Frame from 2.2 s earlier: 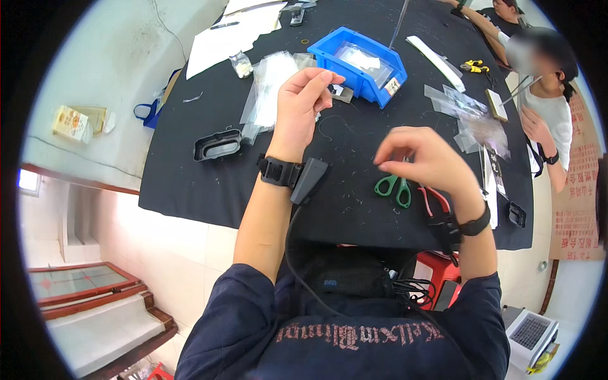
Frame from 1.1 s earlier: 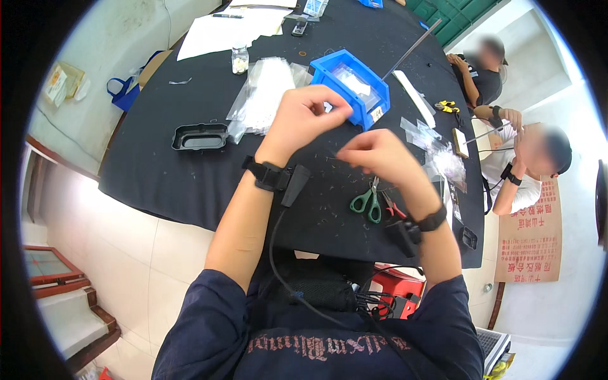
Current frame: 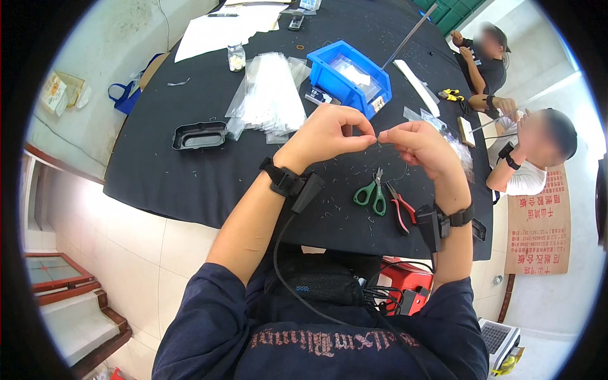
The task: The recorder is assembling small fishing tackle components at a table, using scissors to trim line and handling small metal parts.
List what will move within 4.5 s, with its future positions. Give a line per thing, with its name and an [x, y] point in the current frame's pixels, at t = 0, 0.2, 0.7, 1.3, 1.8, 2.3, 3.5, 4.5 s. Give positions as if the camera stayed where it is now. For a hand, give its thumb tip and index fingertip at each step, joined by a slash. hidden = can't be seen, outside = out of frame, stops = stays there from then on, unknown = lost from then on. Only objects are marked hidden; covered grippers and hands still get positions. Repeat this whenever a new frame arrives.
thin fishing line: [402, 171] [402, 171] [392, 160] [405, 171] [382, 165] [379, 164] [393, 149] [383, 155]
small metal fishing hook: [377, 139] [377, 138] [380, 139] [373, 125] [383, 155] [386, 152] [407, 143] [384, 152]
left hand: [371, 142]/[368, 138] [371, 141]/[368, 138] [377, 140]/[376, 146] [370, 125]/[370, 132] [379, 156]/[380, 161] [374, 148]/[385, 133] [370, 187]/[373, 182] [380, 155]/[379, 153]
right hand: [383, 135]/[385, 143] [381, 133]/[381, 140] [384, 146]/[381, 132] [442, 131]/[429, 126] [384, 158]/[383, 151] [387, 156]/[387, 152] [409, 142]/[411, 143] [386, 154]/[388, 151]

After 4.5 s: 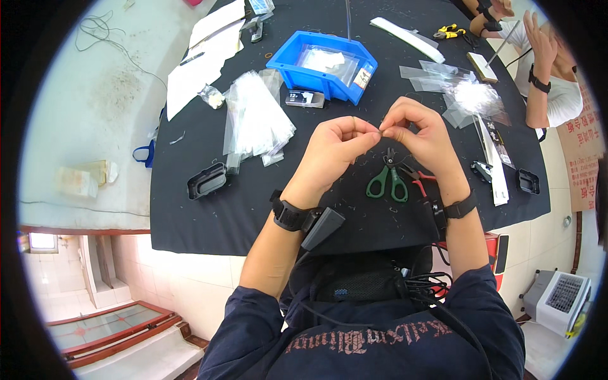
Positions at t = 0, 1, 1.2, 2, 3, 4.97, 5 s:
thin fishing line: [382, 136] [385, 143] [386, 145] [387, 162] [386, 149] [377, 126] [377, 126]
small metal fishing hook: [382, 132] [383, 139] [385, 144] [386, 161] [385, 147] [376, 124] [376, 124]
left hand: [377, 137]/[378, 135] [378, 142]/[379, 143] [381, 145]/[380, 147] [382, 165]/[380, 169] [376, 149]/[377, 153] [374, 132]/[374, 132] [374, 132]/[373, 132]
right hand: [385, 132]/[386, 129] [392, 138]/[390, 136] [393, 144]/[392, 140] [398, 162]/[394, 158] [398, 149]/[395, 142] [380, 127]/[379, 125] [380, 127]/[379, 125]

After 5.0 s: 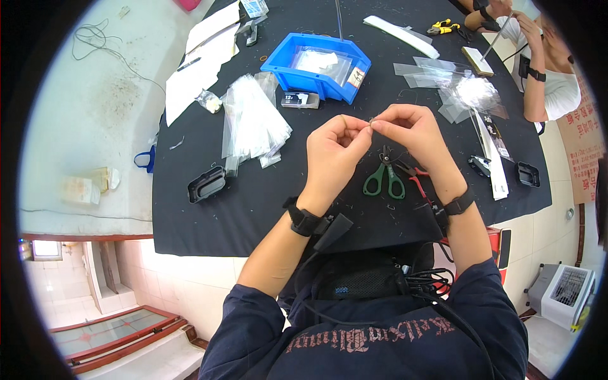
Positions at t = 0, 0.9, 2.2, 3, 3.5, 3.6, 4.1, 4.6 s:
thin fishing line: [371, 124] [370, 126] [379, 129] [377, 131] [378, 132] [378, 133] [377, 137] [381, 132]
small metal fishing hook: [371, 123] [370, 125] [378, 130] stops
left hand: [369, 130]/[368, 131] [368, 128]/[370, 132] [374, 134]/[378, 138] [373, 136]/[375, 142] stops
right hand: [375, 125]/[374, 123] [376, 128]/[379, 127] [383, 129]/[381, 128] [383, 130]/[379, 126] [382, 128]/[382, 126] [382, 130]/[382, 126] [383, 134]/[384, 131] [385, 126]/[382, 122]

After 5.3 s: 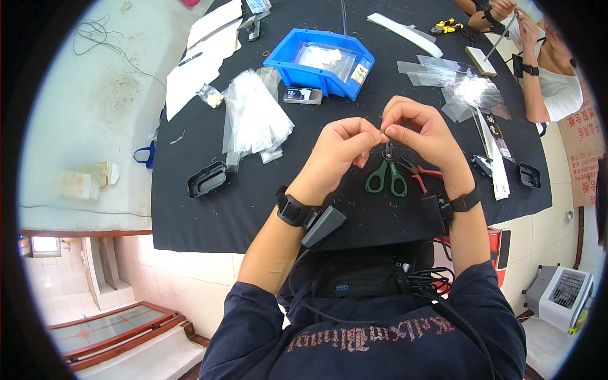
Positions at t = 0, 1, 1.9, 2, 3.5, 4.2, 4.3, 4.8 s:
thin fishing line: [388, 141] [398, 153] [398, 154] [398, 154] [397, 152] [398, 152] [398, 152] [405, 150]
left hand: [379, 135]/[384, 141] [382, 137]/[388, 144] [382, 143]/[385, 150] [381, 143]/[385, 150] [378, 139]/[382, 147] [381, 142]/[390, 156] [381, 141]/[389, 156] [374, 138]/[379, 153]
right hand: [386, 131]/[386, 132] [388, 134]/[391, 134] [391, 142]/[393, 138] [391, 142]/[392, 138] [385, 138]/[388, 135] [387, 140]/[392, 137] [388, 140]/[393, 137] [401, 129]/[402, 120]

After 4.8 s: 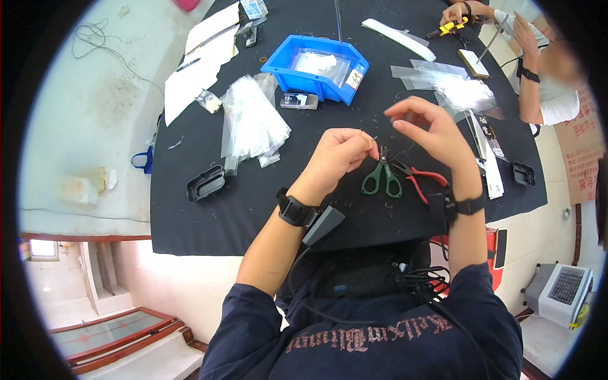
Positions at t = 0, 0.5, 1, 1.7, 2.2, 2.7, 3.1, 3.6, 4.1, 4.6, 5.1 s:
red-handled pliers: [415, 176] [420, 177] [429, 164] [406, 163] [404, 162] [408, 178] [411, 182] [422, 183] [424, 185] [424, 186] [437, 175]
thin fishing line: [399, 152] [408, 132] [406, 125] stops
small metal fishing hook: [375, 139] [377, 134] [381, 134] [391, 142] [390, 143] [397, 152] [399, 159] [401, 161] [403, 162] [402, 164] [391, 144]
left hand: [369, 141]/[374, 155] [372, 137]/[378, 151] [376, 140]/[383, 152] [382, 150]/[386, 162] [383, 152]/[385, 163] [388, 160]/[389, 169] [392, 164]/[390, 172] [396, 167]/[394, 175] [395, 171]/[396, 176] [396, 169]/[396, 177] [386, 152]/[390, 162]
right hand: [395, 132]/[396, 123] [428, 196]/[434, 188] [434, 173]/[432, 176] [405, 183]/[419, 177] [406, 178]/[417, 176] [424, 177]/[426, 192] [432, 176]/[430, 193] [434, 170]/[433, 202] [435, 170]/[438, 208] [433, 171]/[443, 209] [445, 186]/[443, 195]

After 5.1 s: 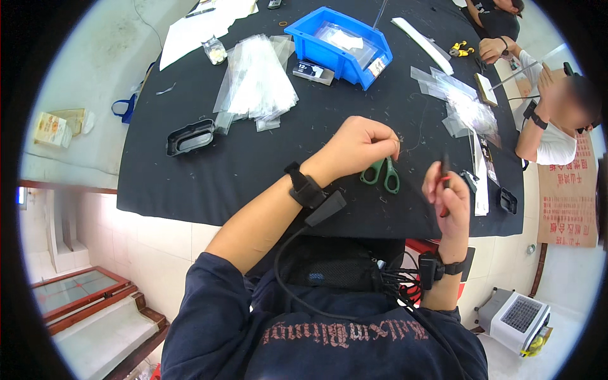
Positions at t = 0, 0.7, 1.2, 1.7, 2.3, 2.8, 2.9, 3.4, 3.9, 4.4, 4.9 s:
green-handled scissors: [382, 172] [382, 172] [382, 172] [382, 172] [382, 172] [382, 172] [382, 172] [382, 172] [384, 170] [391, 179] [394, 179]
red-handled pliers: [446, 180] [430, 172] [426, 181] [429, 184] [430, 186] [430, 187] [430, 186] [426, 178] [422, 171] [417, 165] [417, 165]
small metal fishing hook: [400, 140] [400, 137] [409, 150] [414, 171] [414, 185] [414, 186] [414, 186] [393, 114] [388, 110] [402, 146] [402, 152]
left hand: [394, 146]/[394, 157] [395, 141]/[395, 157] [402, 153]/[400, 172] [409, 173]/[403, 189] [408, 186]/[402, 202] [411, 185]/[405, 203] [410, 187]/[404, 204] [384, 123]/[391, 136] [385, 114]/[391, 129] [396, 151]/[396, 159] [396, 156]/[395, 154]
right hand: [447, 193]/[439, 201] [424, 186]/[437, 196] [421, 195]/[434, 201] [424, 193]/[434, 186] [415, 187]/[421, 180] [414, 188]/[420, 183] [413, 189]/[420, 183] [413, 178]/[420, 176] [389, 184]/[411, 189] [397, 187]/[419, 188] [398, 189]/[420, 188]

